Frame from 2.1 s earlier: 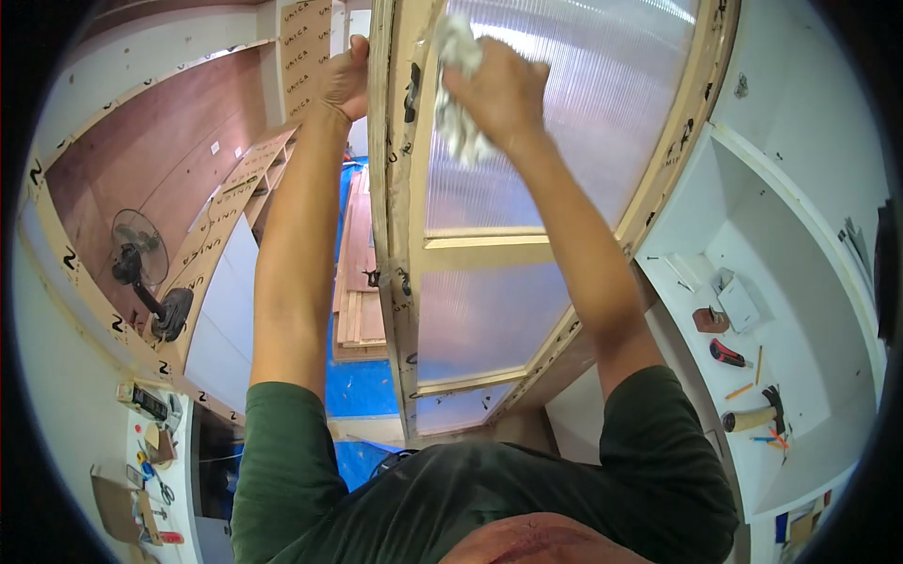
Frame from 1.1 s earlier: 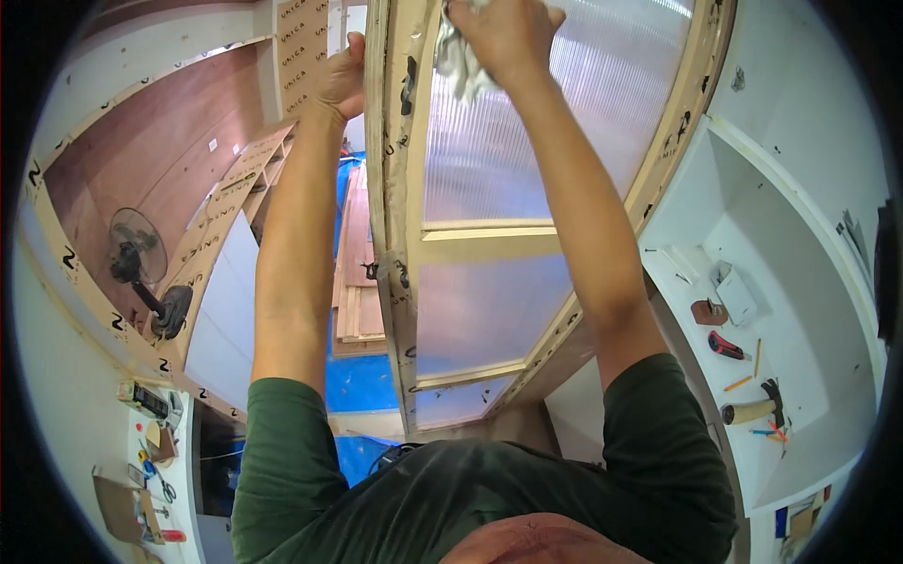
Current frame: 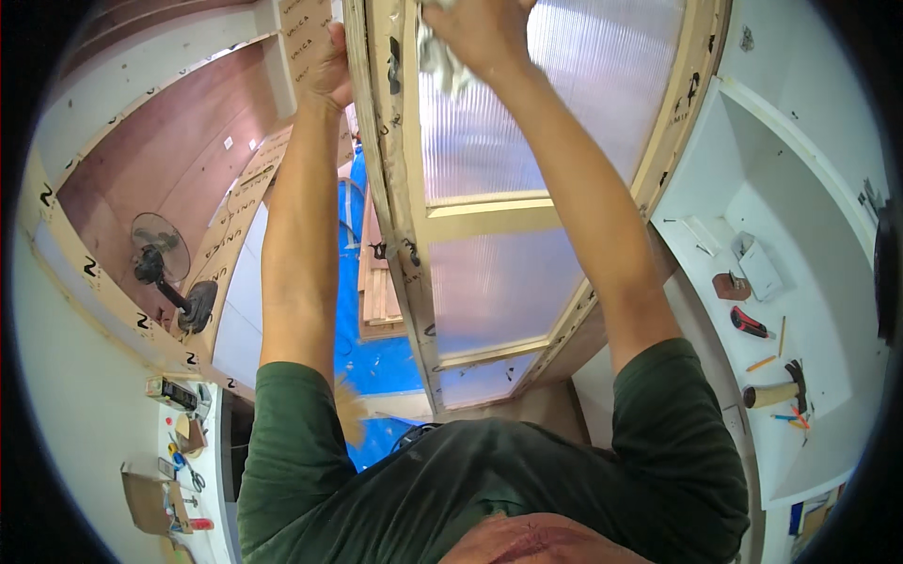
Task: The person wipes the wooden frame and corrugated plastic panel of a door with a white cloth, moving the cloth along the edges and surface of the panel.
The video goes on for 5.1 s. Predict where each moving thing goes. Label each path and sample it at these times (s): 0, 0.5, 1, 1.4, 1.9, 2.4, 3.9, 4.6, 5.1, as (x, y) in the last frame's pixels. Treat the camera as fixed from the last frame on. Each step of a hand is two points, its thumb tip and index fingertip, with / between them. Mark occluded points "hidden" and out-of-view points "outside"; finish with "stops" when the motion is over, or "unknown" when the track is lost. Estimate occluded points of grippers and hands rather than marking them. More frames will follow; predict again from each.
white cloth: (443, 56) (425, 101) (501, 317) (493, 368) (504, 376) (512, 377) (517, 381) (530, 265) (535, 307)
left hand: (316, 27)/(380, 17) (314, 22)/(383, 15) (322, 23)/(322, 2) (419, 43)/(427, 11) (408, 49)/(418, 32) (419, 58)/(419, 31) (426, 65)/(413, 36) (446, 68)/(416, 33) (451, 65)/(411, 35)
right hand: (427, 17)/(447, 10) (415, 57)/(435, 45) (488, 311)/(494, 296) (484, 367)/(493, 351) (500, 377)/(496, 362) (509, 379)/(507, 365) (516, 388)/(514, 374) (533, 268)/(530, 247) (537, 300)/(537, 286)

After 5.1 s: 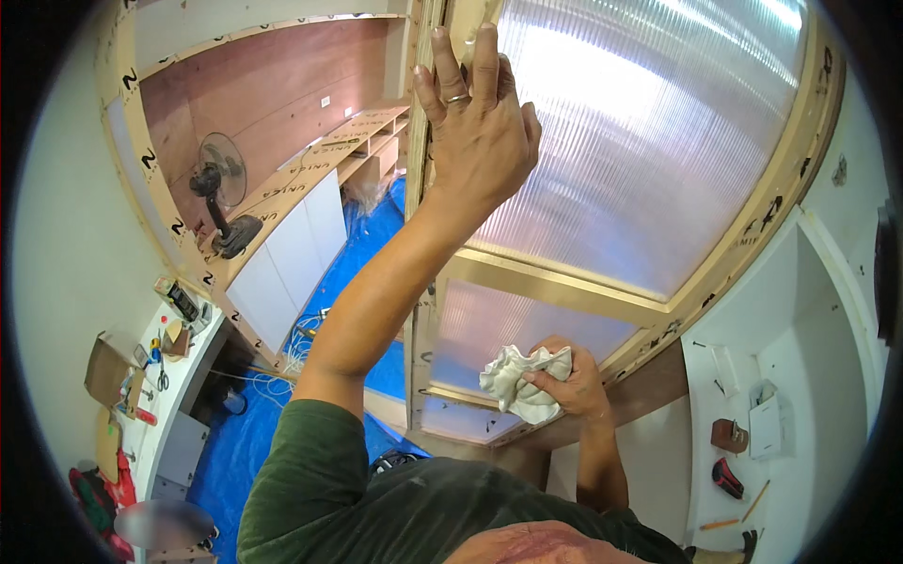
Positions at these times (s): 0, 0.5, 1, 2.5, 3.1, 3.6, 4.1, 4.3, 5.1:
white cloth: (522, 382) (515, 383) (511, 380) (522, 68) (507, 147) (519, 111) (525, 94) (519, 165) (504, 115)
left hand: (524, 111)/(493, 67) (516, 105)/(499, 63) (513, 106)/(503, 65) (443, 51)/(450, 56) (446, 55)/(447, 56) (449, 56)/(445, 55) (452, 56)/(447, 56) (450, 56)/(447, 58) (446, 54)/(450, 71)
right hand: (527, 376)/(533, 363) (520, 378)/(524, 362) (516, 375)/(520, 360) (521, 44)/(544, 34) (506, 93)/(528, 99) (510, 80)/(532, 84) (514, 66)/(538, 72) (513, 141)/(535, 144) (505, 91)/(524, 95)

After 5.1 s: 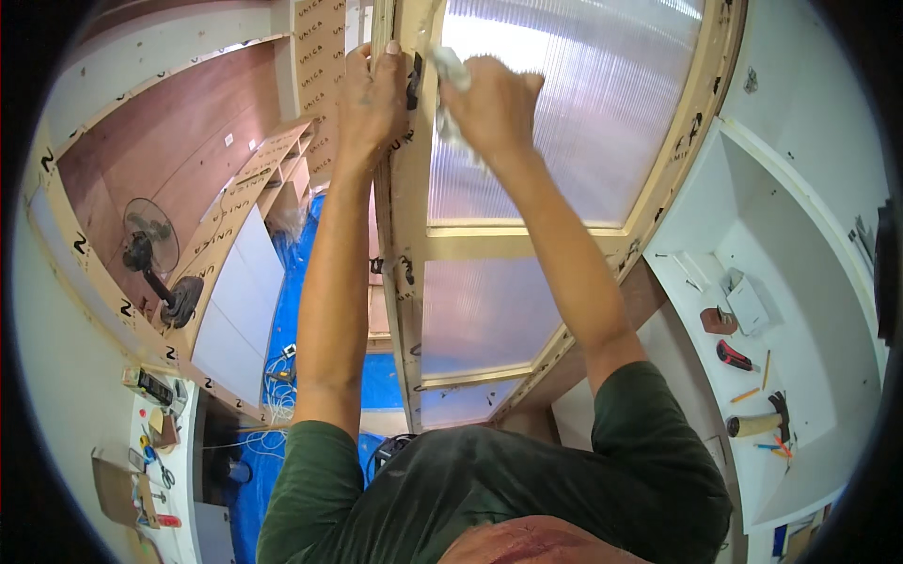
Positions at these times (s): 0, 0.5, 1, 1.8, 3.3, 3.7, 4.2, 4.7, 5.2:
white cloth: (450, 96) (439, 175) (442, 120) (452, 244) (443, 135) (446, 87) (465, 65) (460, 66) (452, 118)
left hand: (394, 47)/(394, 64) (395, 50)/(387, 56) (390, 45)/(400, 66) (389, 45)/(406, 72) (375, 51)/(391, 67) (385, 49)/(388, 65) stops
right hand: (448, 74)/(465, 75) (441, 171)/(450, 168) (440, 125)/(457, 123) (475, 239)/(471, 241) (445, 150)/(459, 139) (439, 84)/(454, 72) (456, 36)/(472, 34) (453, 53)/(462, 42) (448, 78)/(454, 73)

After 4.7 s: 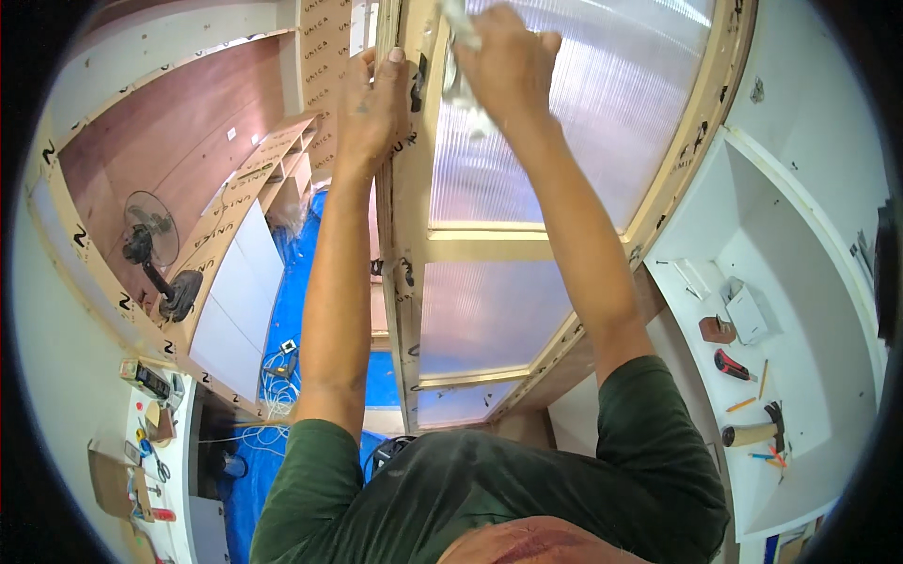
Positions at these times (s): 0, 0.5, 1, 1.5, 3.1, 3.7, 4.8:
white cloth: (460, 68) (451, 121) (541, 140) (542, 181) (468, 89) (467, 35) outside
left hand: (393, 55)/(390, 61) (389, 52)/(390, 62) (377, 61)/(360, 53) (543, 178)/(501, 152) (362, 50)/(394, 54) (367, 53)/(390, 47) (371, 54)/(385, 47)
right hand: (453, 55)/(463, 44) (448, 80)/(454, 74) (559, 92)/(537, 91) (591, 166)/(570, 130) (472, 103)/(451, 83) (475, 52)/(464, 37) outside

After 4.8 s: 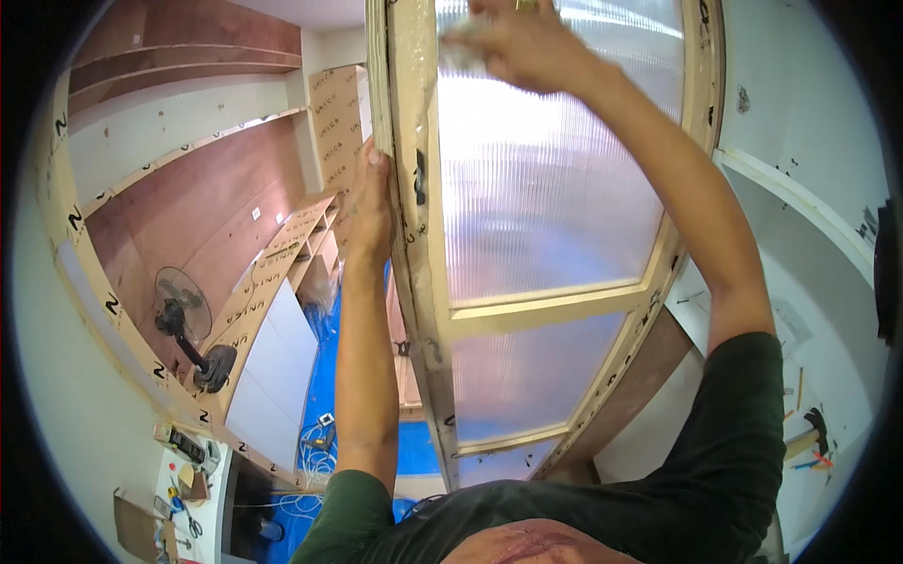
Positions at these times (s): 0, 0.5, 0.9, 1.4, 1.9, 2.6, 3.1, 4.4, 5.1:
white cloth: (460, 48) outside outside outside outside hidden hidden (672, 268) (541, 317)
left hand: (372, 152)/(385, 138) (377, 154)/(391, 140) (372, 159)/(384, 146) (371, 157)/(382, 142) (377, 156)/(387, 141) (369, 161)/(382, 147) (373, 163)/(385, 149) (360, 161)/(374, 148) (357, 156)/(365, 141)
right hand: (481, 47)/(448, 40) outside outside outside outside outside outside (654, 270)/(657, 242) (539, 326)/(528, 304)

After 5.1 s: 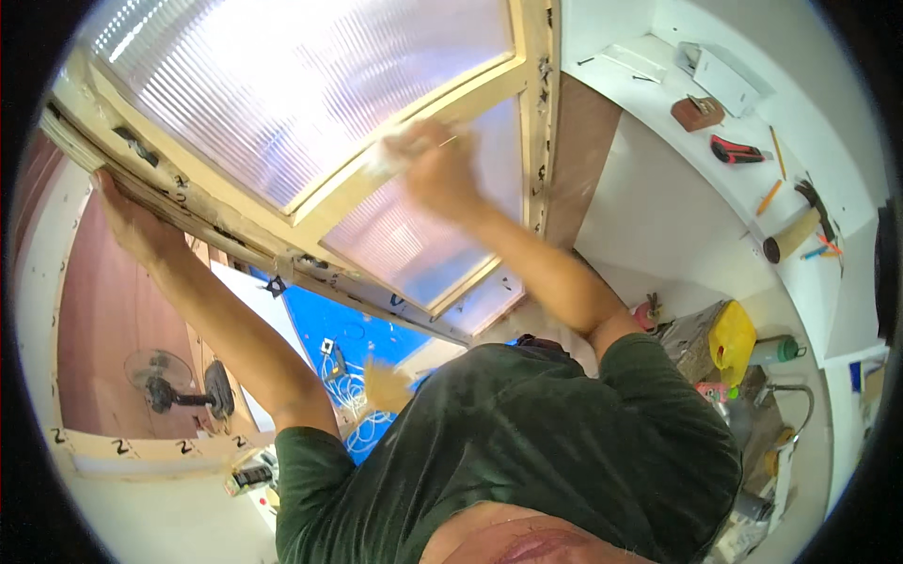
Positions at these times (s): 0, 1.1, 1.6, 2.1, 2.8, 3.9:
white cloth: (409, 151) (442, 134) (447, 127) (373, 188) (336, 225) (355, 210)
left hand: (102, 174)/(112, 144) (96, 186)/(106, 157) (97, 191)/(107, 164) (98, 188)/(107, 160) (98, 193)/(105, 162) (103, 172)/(128, 139)
right hand: (412, 162)/(385, 146) (436, 147)/(414, 120) (451, 145)/(426, 114) (372, 202)/(351, 181) (346, 234)/(310, 214) (375, 212)/(345, 206)

